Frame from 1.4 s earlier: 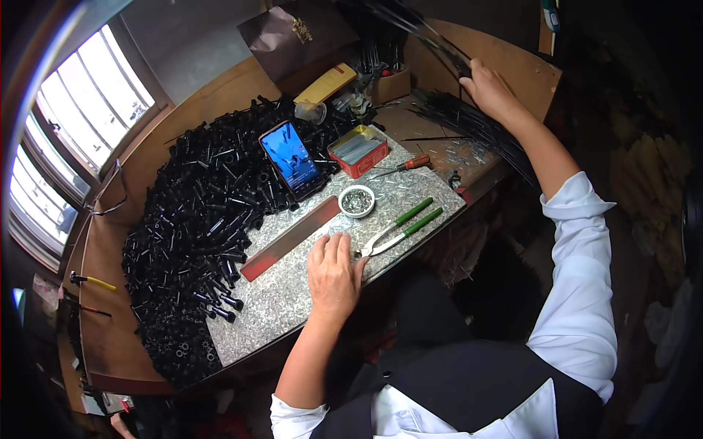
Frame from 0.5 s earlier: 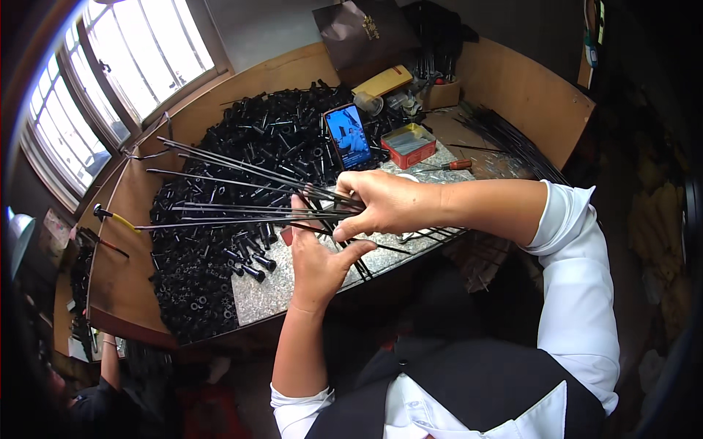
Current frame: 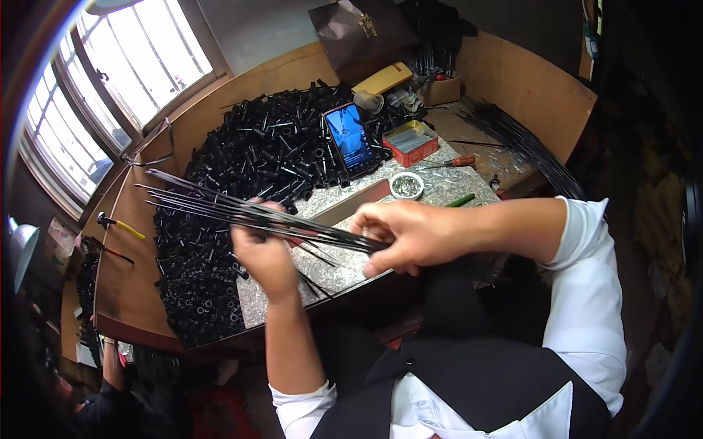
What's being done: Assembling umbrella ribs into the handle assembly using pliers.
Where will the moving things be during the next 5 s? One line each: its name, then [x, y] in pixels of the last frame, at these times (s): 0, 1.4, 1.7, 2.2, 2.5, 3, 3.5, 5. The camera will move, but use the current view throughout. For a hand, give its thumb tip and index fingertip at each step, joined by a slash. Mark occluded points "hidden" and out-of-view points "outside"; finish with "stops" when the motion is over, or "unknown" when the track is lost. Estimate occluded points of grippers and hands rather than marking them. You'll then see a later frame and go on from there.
bundle of black umbrella ribs: [288, 225] [310, 197] [331, 270] [349, 260] stops
left hand: [294, 212]/[261, 198] [288, 157]/[288, 144] [341, 258]/[349, 232] [377, 300]/[360, 255] [377, 295]/[356, 255] [376, 299]/[351, 249] [378, 294]/[350, 249] [375, 293]/[350, 248]
right hand: [367, 274]/[362, 244] [392, 272]/[386, 267] [390, 303]/[393, 307] [393, 305]/[394, 299] [422, 267]/[407, 263] [420, 144]/[415, 136] [426, 138]/[423, 133] [347, 195]/[341, 193]

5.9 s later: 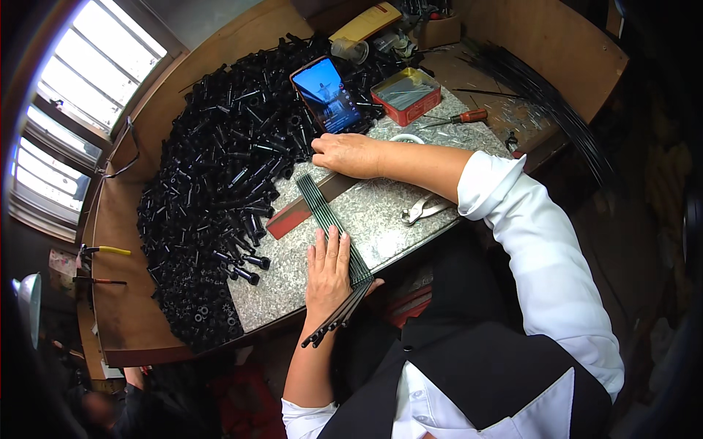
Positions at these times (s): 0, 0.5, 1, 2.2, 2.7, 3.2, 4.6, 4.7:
right hand: [328, 164]/[326, 163] [359, 116]/[348, 113] [424, 88]/[423, 86] [340, 159]/[332, 157] unknown

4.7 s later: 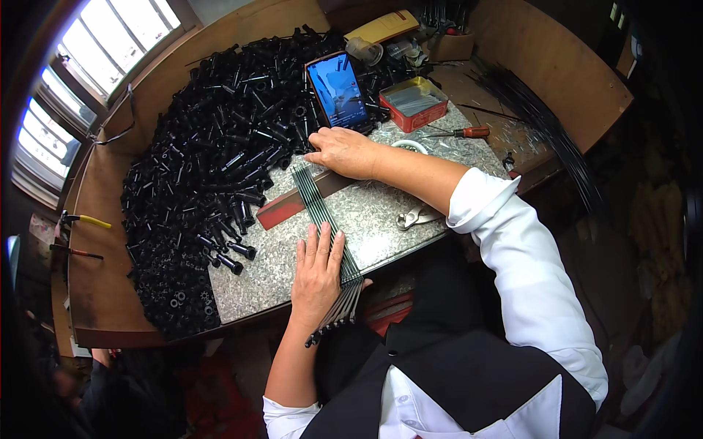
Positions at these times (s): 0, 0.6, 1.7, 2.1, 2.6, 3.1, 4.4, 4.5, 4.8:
bundle of black umbrella ribs: [337, 241] hidden [338, 243] [337, 243] [334, 269] [341, 280] [331, 285] [332, 285] [329, 292]
thin silver wire: hidden hidden hidden hidden [366, 210] [347, 275] [335, 309] [323, 318] [303, 341]
right hand: [322, 162]/[308, 158] [325, 159]/[308, 157] [428, 104]/[426, 101] [434, 93]/[431, 86] [419, 214]/[379, 204] [406, 264]/[365, 263] [397, 288]/[357, 288] [391, 293]/[348, 291] [356, 334]/[319, 316]

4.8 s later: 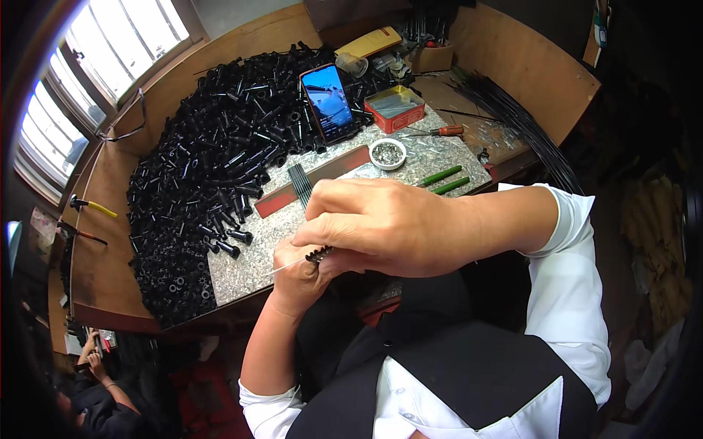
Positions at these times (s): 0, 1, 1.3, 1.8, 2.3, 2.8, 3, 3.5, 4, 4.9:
bundle of black umbrella ribs: [315, 252] [313, 233] [311, 247] [342, 234] [356, 201] [339, 250] [343, 255] [355, 270] [346, 278] [348, 277]
thin silver wire: hidden [357, 274] [384, 254] [378, 251] [369, 247] [359, 242] [367, 249] [343, 245] [324, 241] [326, 240]
thin silver wire: [288, 266] [362, 279] [391, 253] [384, 249] [374, 244] [362, 237] [370, 245] [332, 229] [321, 236] [336, 229]
left hand: [363, 267]/[352, 240] [307, 198]/[309, 206] [262, 235]/[272, 234] [291, 253]/[314, 246] [346, 283]/[355, 271] [320, 215]/[301, 174] [334, 214]/[325, 179] [293, 293]/[262, 210] [304, 243]/[303, 230] [308, 242]/[312, 239]
right hand: [334, 265]/[302, 239] outside [339, 316]/[322, 294] [359, 198]/[336, 213] [342, 230]/[352, 230] [337, 286]/[344, 281] [347, 294]/[345, 285] [332, 250]/[333, 258] [327, 259]/[321, 257] [332, 257]/[328, 254]

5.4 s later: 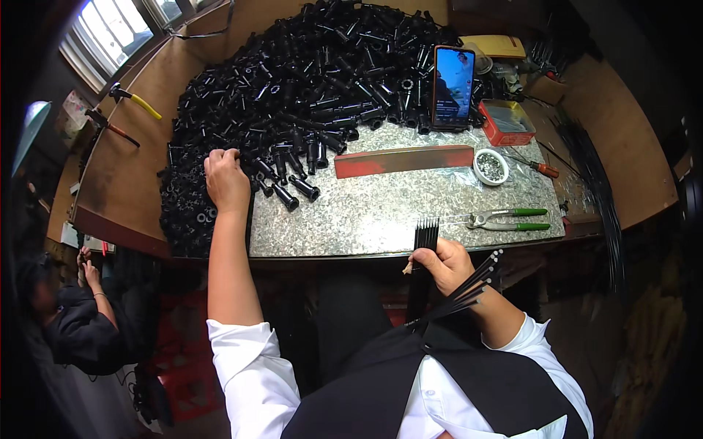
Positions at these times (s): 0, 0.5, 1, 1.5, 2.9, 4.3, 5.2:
bundle of black umbrella ribs: [421, 280] [418, 278] [418, 278] [417, 281] [413, 281] [413, 284] [405, 278]
thin silver wire: [437, 224] [418, 228] [421, 224] [416, 228] [396, 225] [390, 227] [391, 229]
small black plastic notch hub: hidden [218, 145] [338, 198] [383, 218] [391, 219] [394, 220] [387, 220]
left hand: [237, 159]/[237, 153] [223, 142]/[220, 138] [334, 194]/[334, 175] [379, 215]/[379, 193] [383, 214]/[388, 194] [396, 238]/[396, 216] [386, 236]/[397, 231]
right hand: [416, 251]/[413, 260] [414, 252]/[409, 259] [415, 246]/[413, 261] [411, 252]/[406, 260] [402, 260]/[399, 264] [401, 263]/[399, 258] [397, 265]/[405, 264]

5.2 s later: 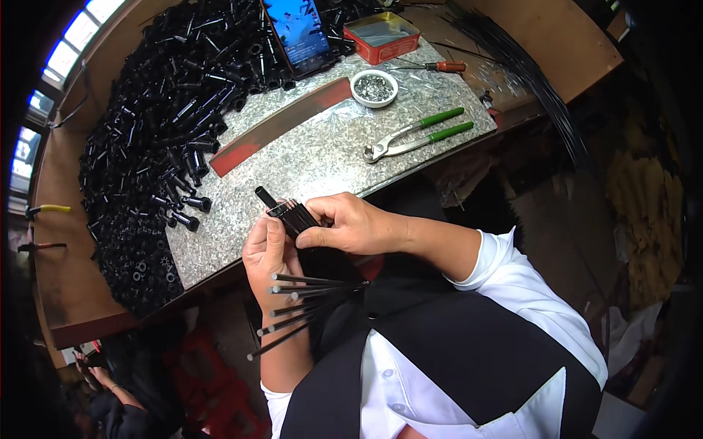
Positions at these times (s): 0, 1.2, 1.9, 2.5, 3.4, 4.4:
black plastic runner sleeve: hidden hidden [201, 142] [245, 141] [260, 185] [270, 181]
left hand: [272, 219]/[284, 207] [276, 217]/[292, 196] [261, 218]/[281, 188] [271, 209]/[293, 180] [279, 212]/[308, 192] [275, 215]/[294, 194]
right hand: [303, 241]/[314, 234] [307, 235]/[304, 232] [208, 155]/[202, 140] [246, 145]/[224, 115] [271, 196]/[232, 173] [295, 213]/[262, 170]

